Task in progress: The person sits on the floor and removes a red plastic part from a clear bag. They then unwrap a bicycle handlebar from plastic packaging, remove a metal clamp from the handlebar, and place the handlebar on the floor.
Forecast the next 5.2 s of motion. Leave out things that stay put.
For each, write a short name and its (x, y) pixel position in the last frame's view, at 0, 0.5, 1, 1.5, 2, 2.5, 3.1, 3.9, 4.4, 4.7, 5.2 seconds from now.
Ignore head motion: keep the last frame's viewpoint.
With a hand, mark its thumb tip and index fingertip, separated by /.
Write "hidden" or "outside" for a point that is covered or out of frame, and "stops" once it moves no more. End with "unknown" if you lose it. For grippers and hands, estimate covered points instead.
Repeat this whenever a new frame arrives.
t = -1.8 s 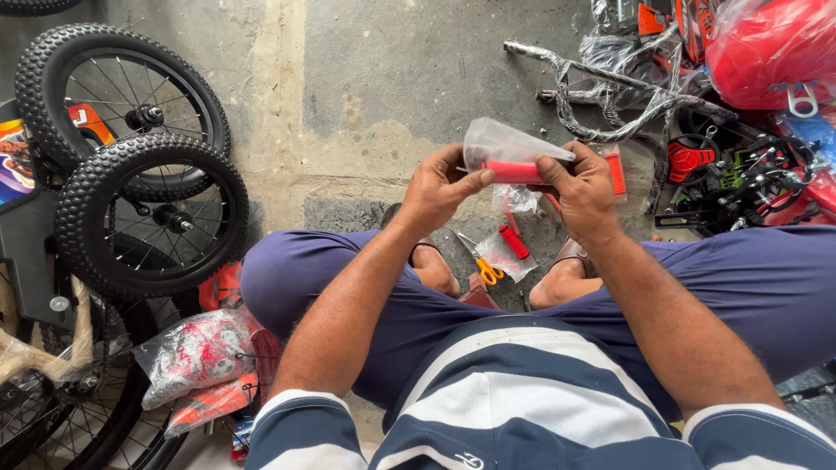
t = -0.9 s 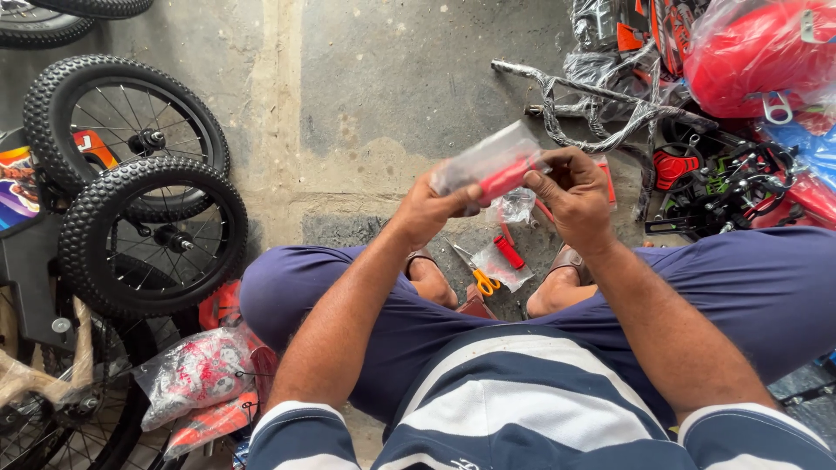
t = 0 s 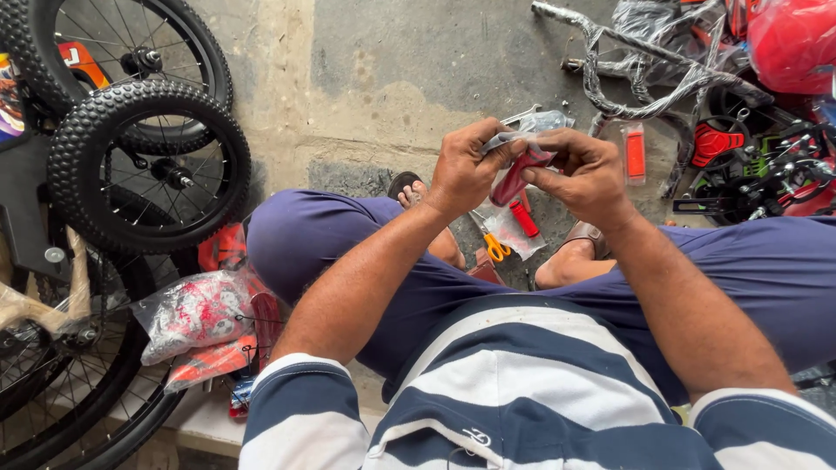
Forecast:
red handlebar grip in a clear bag: (517, 174) (517, 166) (530, 148) (535, 148) (538, 146) (534, 146) (535, 161) (515, 149) (590, 139) (569, 148) (572, 151)
left hand: (523, 146)/(515, 148) (485, 105)/(474, 82) (494, 130)/(507, 140) (505, 149)/(512, 128) (507, 155)/(518, 141) (520, 167)/(498, 160) (519, 191)/(515, 152) (493, 174)/(491, 144) (492, 162)/(487, 117) (493, 164)/(487, 122) (493, 166)/(486, 128)
right hand: (529, 176)/(531, 145) (553, 151)/(567, 128) (569, 138)/(569, 132) (567, 145)/(561, 129) (574, 146)/(564, 137) (545, 168)/(554, 134) (536, 176)/(539, 144) (532, 159)/(542, 152) (585, 163)/(609, 149) (572, 162)/(595, 143) (527, 182)/(518, 164)

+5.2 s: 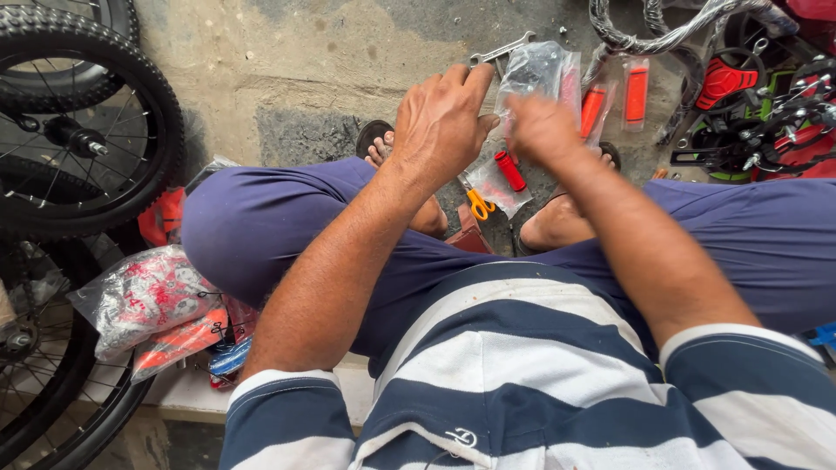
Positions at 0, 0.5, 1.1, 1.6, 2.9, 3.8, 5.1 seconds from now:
red handlebar grip: (509, 171) (513, 182) (518, 196) (565, 149) (559, 138) (567, 96) (529, 114)
small clear plastic bag: (498, 187) (503, 183) (515, 164) (529, 124) (524, 119) (496, 114) (535, 75)
left hand: (493, 122)/(483, 75) (491, 122)/(480, 79) (498, 124)/(494, 78) (529, 111)/(512, 67) (496, 98)/(508, 61) (478, 89)/(465, 87) (495, 91)/(489, 75)
right hand: (525, 129)/(515, 109) (514, 167)/(512, 155) (495, 176)/(491, 167) (539, 151)/(535, 136) (528, 125)/(528, 121) (562, 108)/(588, 54) (535, 129)/(533, 103)

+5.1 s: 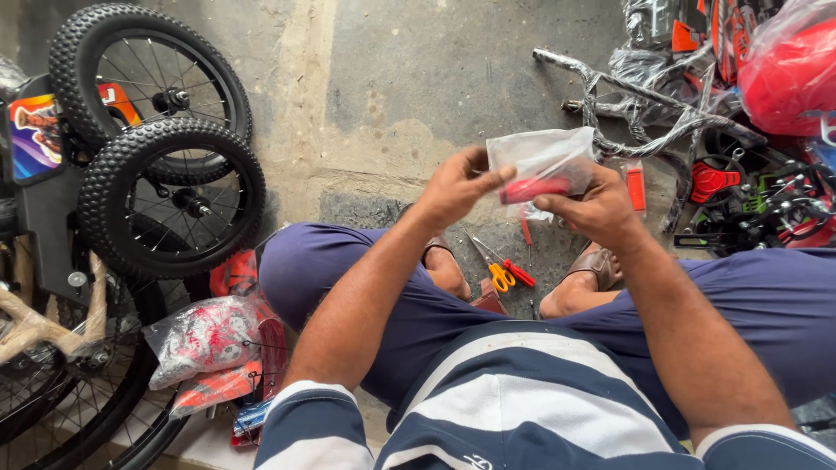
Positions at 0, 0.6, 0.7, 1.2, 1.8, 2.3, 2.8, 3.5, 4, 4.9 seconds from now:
red handlebar grip: (536, 189) (535, 188) (537, 186) (537, 181) (533, 184) (527, 188) (525, 188) (525, 185) (527, 187) (822, 134)
small clear plastic bag: (539, 161) (545, 163) (545, 158) (541, 156) (543, 167) (529, 178) (525, 180) (522, 183) (527, 186) (811, 132)
left hand: (509, 171)/(505, 159) (501, 158)/(514, 162) (488, 151)/(502, 154) (506, 171)/(513, 161) (496, 166)/(502, 160) (503, 170)/(505, 167) (507, 174)/(504, 168) (501, 169)/(498, 162) (510, 169)/(502, 169) (542, 209)/(540, 182)
right hand: (541, 203)/(540, 183) (563, 188)/(549, 180) (567, 184)/(551, 178) (576, 173)/(574, 165) (562, 182)/(556, 176) (554, 182)/(550, 174) (551, 179)/(551, 179) (554, 184)/(547, 180) (548, 186)/(545, 182) outside

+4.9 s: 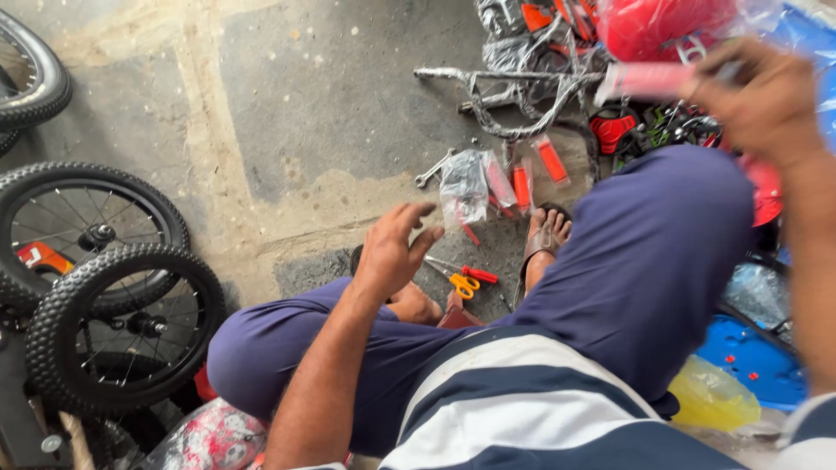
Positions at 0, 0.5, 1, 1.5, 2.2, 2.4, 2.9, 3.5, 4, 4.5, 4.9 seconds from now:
plastic-wrapped bicycle handlebar: (525, 102) (525, 102) (525, 102) (508, 83) (368, 146) (336, 171) (323, 243) (305, 279) (414, 309) (412, 320) (414, 320)
left hand: (441, 232)/(432, 207) (440, 237)/(432, 211) (251, 328)/(234, 333) (253, 337)/(243, 338) (394, 197)/(387, 163) (355, 241)/(354, 202) (270, 288)/(273, 258) (394, 295)/(370, 255) (398, 286)/(411, 257) (404, 292)/(416, 270) (417, 294)/(421, 271)
right hand: (692, 80)/(704, 77) (580, 181)/(584, 173) (551, 148)/(560, 143) (502, 105)/(506, 101) (431, 226)/(412, 209) (491, 199)/(485, 176) (457, 246)/(440, 215) (431, 289)/(409, 250) (457, 275)/(430, 215) (404, 273)/(389, 244) (399, 278)/(389, 245)

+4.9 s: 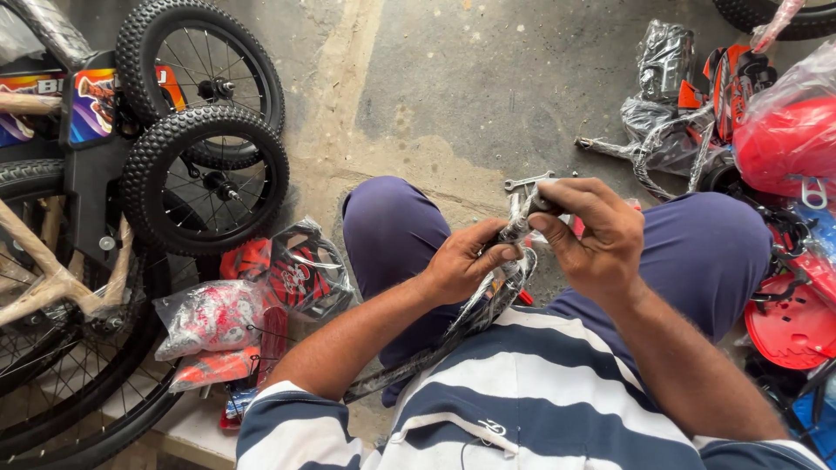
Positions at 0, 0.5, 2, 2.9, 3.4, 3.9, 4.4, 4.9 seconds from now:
plastic-wrapped bicycle handlebar: (504, 270) (510, 272) (511, 271) (506, 276) (514, 280) (493, 239) (536, 146) (599, 149)
left hand: (515, 251)/(520, 236) (523, 255)/(525, 239) (517, 254)/(528, 244) (516, 259)/(522, 244) (519, 265)/(528, 239) (501, 195)/(499, 174) (479, 107)/(484, 111) (543, 133)/(546, 135)
right hand: (531, 220)/(542, 188) (537, 224)/(550, 196) (558, 205)/(564, 193) (537, 234)/(531, 220) (567, 267)/(556, 261) (559, 240)/(563, 221) (582, 199)/(577, 194) (616, 153)/(621, 118)

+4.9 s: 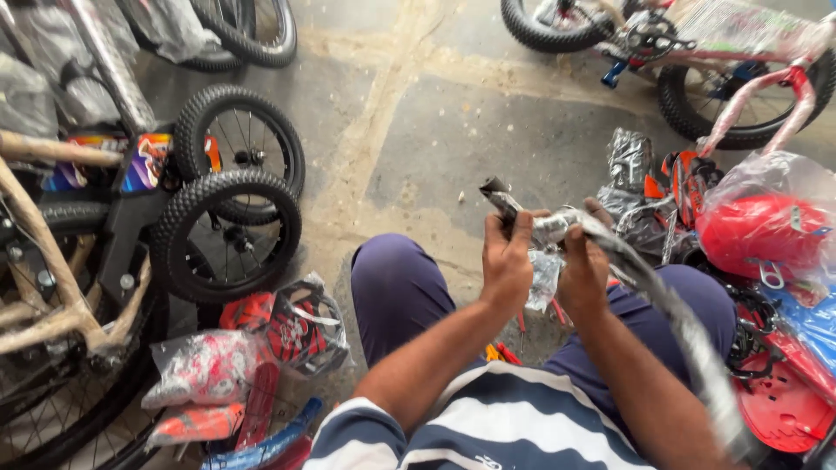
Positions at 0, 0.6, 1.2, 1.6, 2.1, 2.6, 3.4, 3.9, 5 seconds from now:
plastic-wrapped bicycle handlebar: (570, 227) (596, 235) (582, 242) (586, 242) (578, 238) (567, 241) (558, 242) (534, 255) (559, 246)
left hand: (522, 211)/(525, 214) (567, 262)/(558, 212) (574, 233)/(580, 215) (543, 220)/(550, 219) (556, 247)/(562, 238) (547, 243)/(545, 243) (528, 276)/(547, 274) (537, 295)/(537, 299) (509, 261)/(511, 251)
right hand: (582, 230)/(584, 203) (635, 202)/(587, 218) (572, 213)/(548, 214) (576, 212)/(554, 225) (582, 211)/(557, 214) (570, 215)/(545, 221) (569, 218)/(545, 220) (520, 250)/(509, 248) (575, 211)/(568, 222)

